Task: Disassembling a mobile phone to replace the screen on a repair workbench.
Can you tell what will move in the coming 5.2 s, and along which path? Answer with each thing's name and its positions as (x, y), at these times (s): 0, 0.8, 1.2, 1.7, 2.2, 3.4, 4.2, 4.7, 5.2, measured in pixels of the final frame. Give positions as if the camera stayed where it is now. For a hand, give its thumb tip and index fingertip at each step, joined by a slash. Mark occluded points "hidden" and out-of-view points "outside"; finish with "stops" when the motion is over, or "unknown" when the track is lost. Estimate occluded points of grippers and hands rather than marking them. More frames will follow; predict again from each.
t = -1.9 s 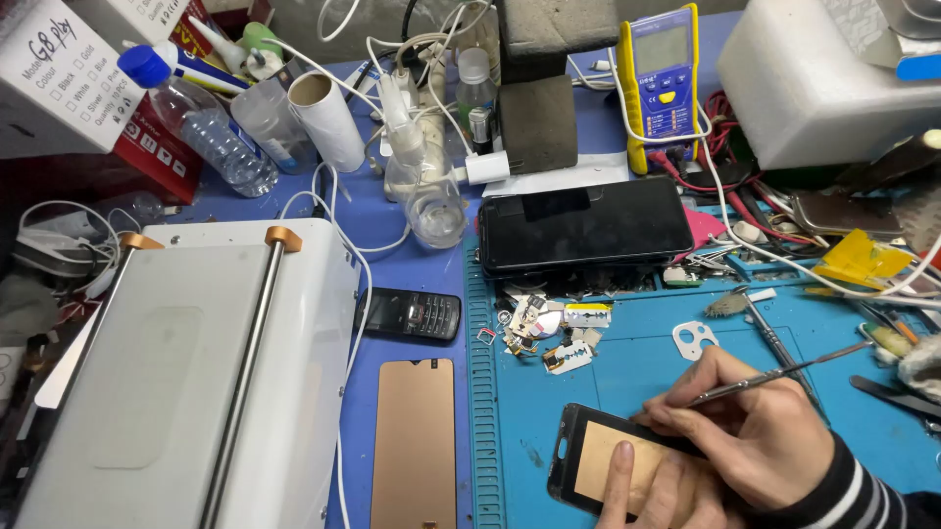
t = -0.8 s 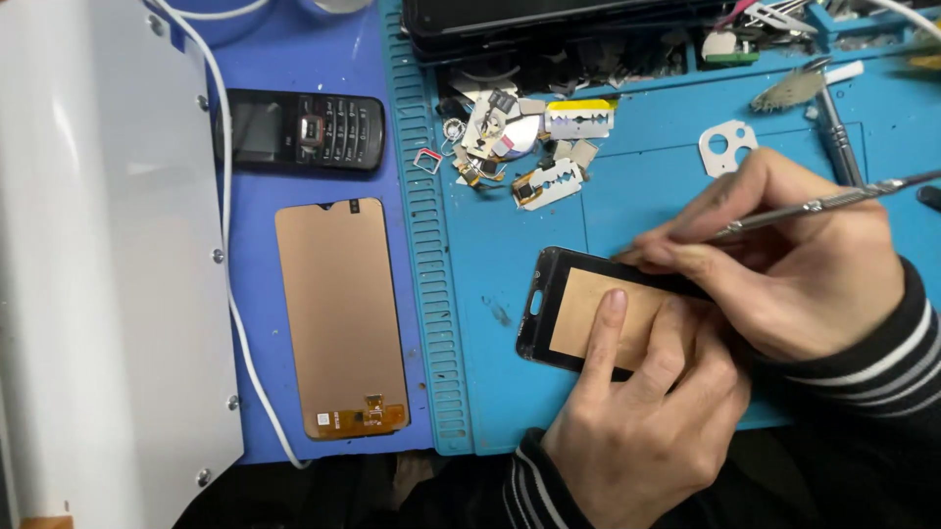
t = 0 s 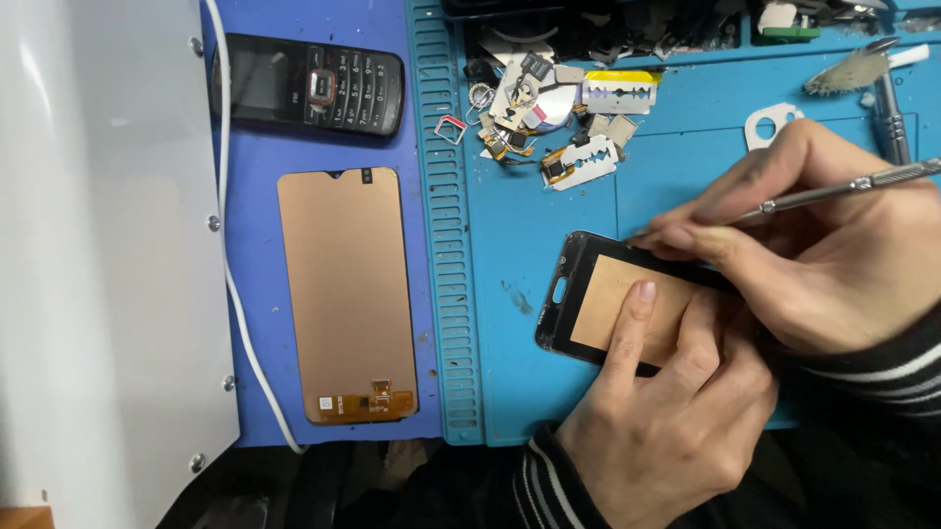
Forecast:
white Samsung screen assembly with copper backing: (657, 313) (657, 309) (649, 344) (647, 375) (687, 401) (673, 404) stops
double-ended metal pry spatula: (809, 197) (803, 155) outside outside outside outside (919, 328) (921, 331) outside
left hand: (746, 375)/(760, 337) (749, 381)/(760, 341) (757, 367)/(815, 350) outside/(763, 345) (866, 518)/(853, 505) (689, 491)/(746, 396) (699, 458)/(725, 396) (698, 460)/(721, 401) (699, 474)/(729, 404)
right hand: (689, 234)/(740, 224) (695, 186)/(765, 154) (912, 270)/outside (889, 296)/outside (890, 307)/(939, 293) (831, 303)/(919, 299) (817, 313)/(863, 301) (801, 307)/(820, 320) (844, 304)/(872, 312)

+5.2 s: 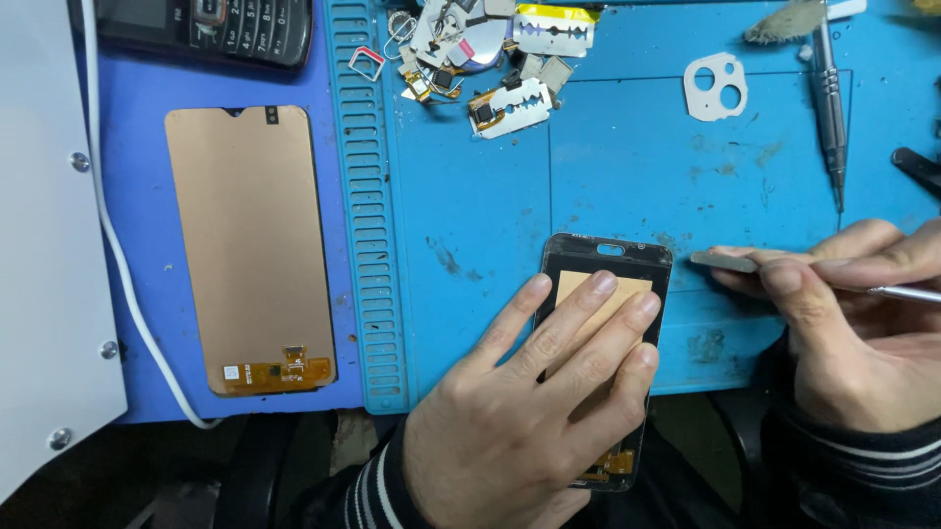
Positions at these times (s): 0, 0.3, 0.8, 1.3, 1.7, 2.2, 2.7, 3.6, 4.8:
white Samsung screen assembly with copper backing: (597, 357) (600, 365) (606, 312) (612, 323) (611, 331) (613, 336) (616, 363) (598, 354) (594, 359)
double-ended metal pry spatula: (870, 288) (854, 304) (818, 299) (835, 312) (832, 335) (832, 333) (869, 340) (831, 311) (829, 317)
left hand: (617, 426)/(652, 359) (620, 434)/(657, 363) (614, 339)/(656, 316) (639, 348)/(672, 332) (639, 355)/(669, 339) (638, 359)/(674, 345) (625, 390)/(666, 355) (602, 448)/(659, 356) (588, 466)/(658, 363)
right hand: (777, 261)/(802, 270) (737, 272)/(822, 273) (740, 271)/(774, 295) (726, 262)/(773, 299) (729, 275)/(768, 317) (722, 274)/(762, 319) (738, 292)/(809, 332) (724, 266)/(813, 280) (718, 272)/(804, 290)

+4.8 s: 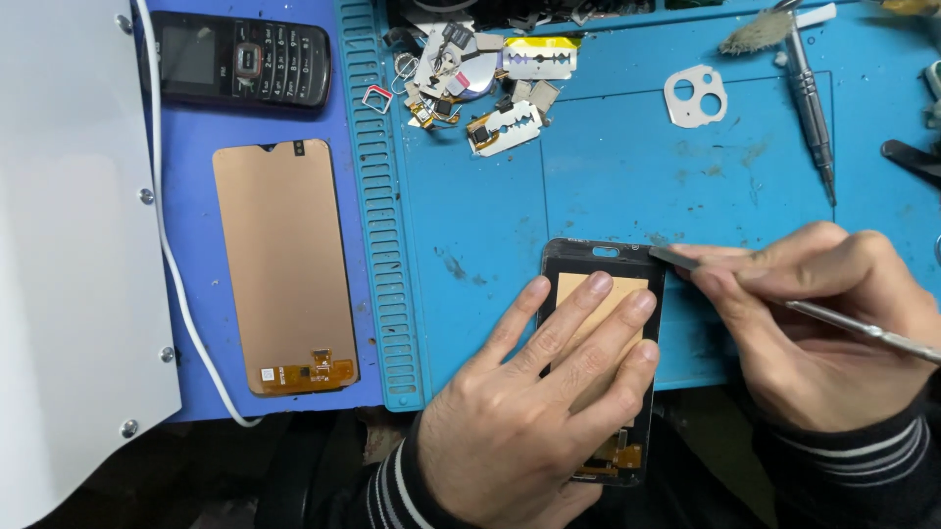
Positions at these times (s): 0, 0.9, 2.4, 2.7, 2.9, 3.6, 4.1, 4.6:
white Samsung screen assembly with copper backing: (594, 357) (593, 365) (577, 339) (577, 339) (577, 339) (577, 339) (552, 333) (584, 352)
double-ended metal pry spatula: (812, 310) (932, 378) outside outside outside hidden (884, 361) (801, 267)
left hand: (599, 462)/(652, 358) (587, 476)/(651, 352) (486, 385)/(468, 408) unknown
right hand: (708, 276)/(784, 286) (746, 262)/(831, 290) (829, 320)/(872, 324) (769, 309)/(809, 307) (769, 304)/(804, 300) outside (789, 323)/(783, 300) unknown

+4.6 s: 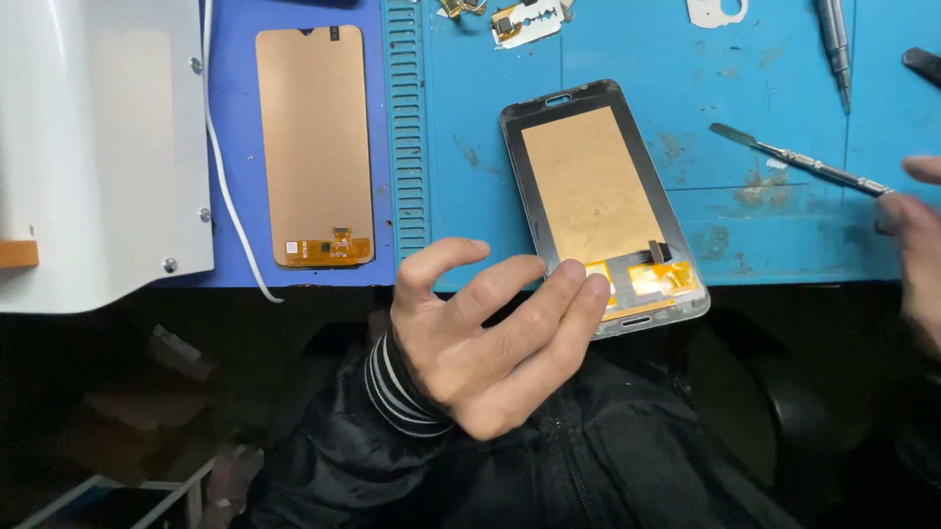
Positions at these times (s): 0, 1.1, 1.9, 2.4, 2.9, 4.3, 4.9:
white Samsung screen assembly with copper backing: (600, 209) (608, 216) (691, 306) (660, 222) (678, 237) (660, 250) (677, 243)
left hand: (585, 283)/(597, 287) (600, 288)/(616, 295) (622, 349)/(622, 357) (555, 214)/(532, 213) (583, 243)/(592, 236) (492, 169)/(545, 235) (506, 177)/(513, 260)

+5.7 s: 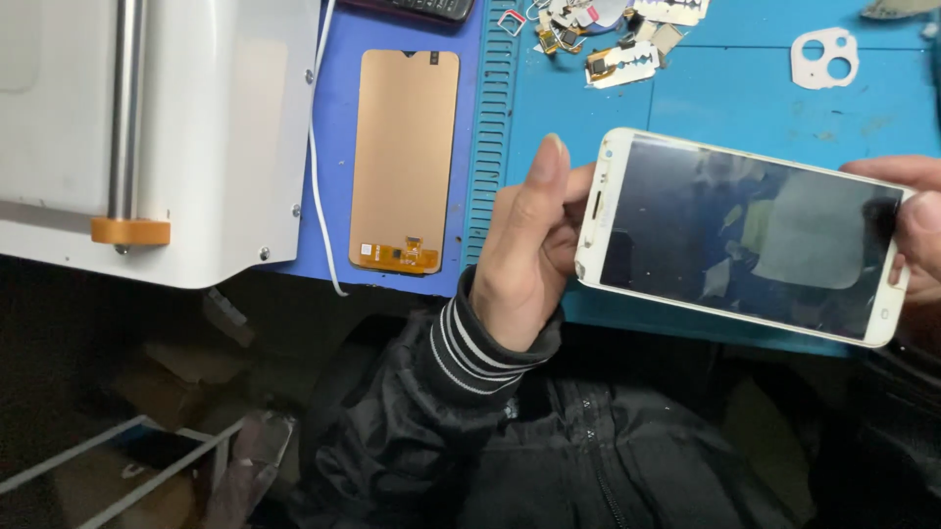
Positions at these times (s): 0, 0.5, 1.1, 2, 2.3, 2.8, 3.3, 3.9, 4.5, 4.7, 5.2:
white Samsung screen assembly with copper backing: (747, 237) (767, 211) (654, 167) (845, 188) (833, 161) (908, 191) (642, 125) (633, 114) (622, 120) (618, 116) (615, 131)
left hand: (540, 151)/(653, 172) (641, 246)/(693, 158) (735, 137)/(799, 74) (881, 253)/(810, 55) (797, 199)/outside outside/(880, 7) (520, 87)/(726, 8) (518, 83)/(715, 8) (527, 88)/(702, 15) (525, 92)/(701, 17) (530, 147)/(691, 27)
right hand: (909, 200)/(854, 168) (937, 184)/(887, 150) (856, 279)/(897, 198) outside outside outside outside outside/(920, 219) (921, 240)/outside (909, 232)/(917, 218) (884, 232)/(892, 224)

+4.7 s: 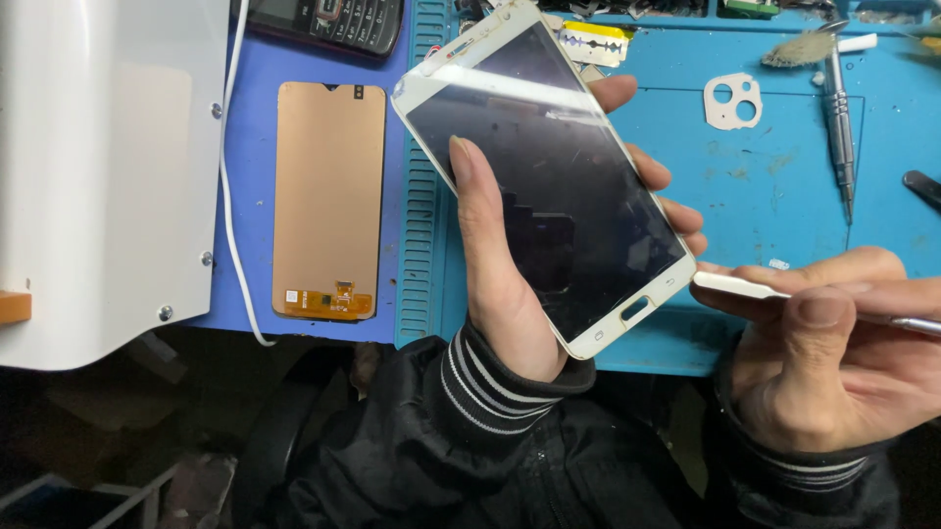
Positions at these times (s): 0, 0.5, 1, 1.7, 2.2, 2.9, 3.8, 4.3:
white Samsung screen assembly with copper backing: (544, 179) (539, 200) (538, 189) (552, 187) (555, 190) (559, 193) (564, 193) (570, 197)
double-ended metal pry spatula: (882, 316) (873, 319) (885, 319) (890, 315) (885, 311) (869, 315) (841, 314) (855, 316)
left hand: (446, 157)/(622, 81) (447, 223)/(612, 92) (435, 189)/(616, 82) (438, 162)/(631, 79) (440, 154)/(630, 81) (441, 148)/(628, 88) (449, 136)/(630, 98) (461, 134)/(640, 105)
right hand: (825, 288)/(832, 271) (802, 289)/(810, 277) (816, 294)/(825, 275) (830, 297)/(850, 277) (824, 289)/(851, 262) (806, 287)/(817, 266) (754, 298)/(812, 289) (758, 296)/(817, 288)

